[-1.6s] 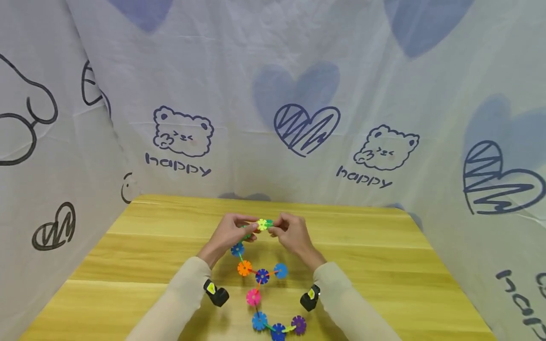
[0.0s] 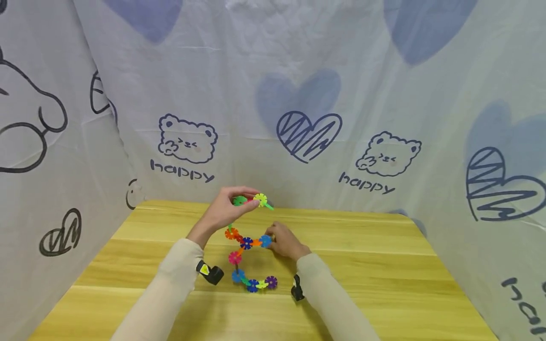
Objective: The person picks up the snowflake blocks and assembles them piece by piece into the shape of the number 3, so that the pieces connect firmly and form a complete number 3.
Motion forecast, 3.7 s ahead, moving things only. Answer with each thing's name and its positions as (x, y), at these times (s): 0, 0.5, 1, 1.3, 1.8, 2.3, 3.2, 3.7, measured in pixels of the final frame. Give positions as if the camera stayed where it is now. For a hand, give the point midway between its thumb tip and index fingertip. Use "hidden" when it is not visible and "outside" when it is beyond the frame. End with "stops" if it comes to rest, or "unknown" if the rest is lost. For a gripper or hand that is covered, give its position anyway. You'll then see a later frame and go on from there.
multicolored snowflake block assembly: (244, 243) (244, 246) (247, 243) (251, 248) (256, 249) (258, 215) (257, 214) (264, 213)
green snowflake block: hidden (276, 214) (276, 206) (277, 207) (274, 206) (250, 172) (227, 178) (230, 203)
left hand: (259, 198) (255, 194) (257, 196) (258, 198) (258, 197) (239, 175) (225, 185) (228, 190)
right hand: (265, 237) (272, 208) (274, 200) (274, 200) (273, 200) (263, 230) (275, 222) (280, 223)

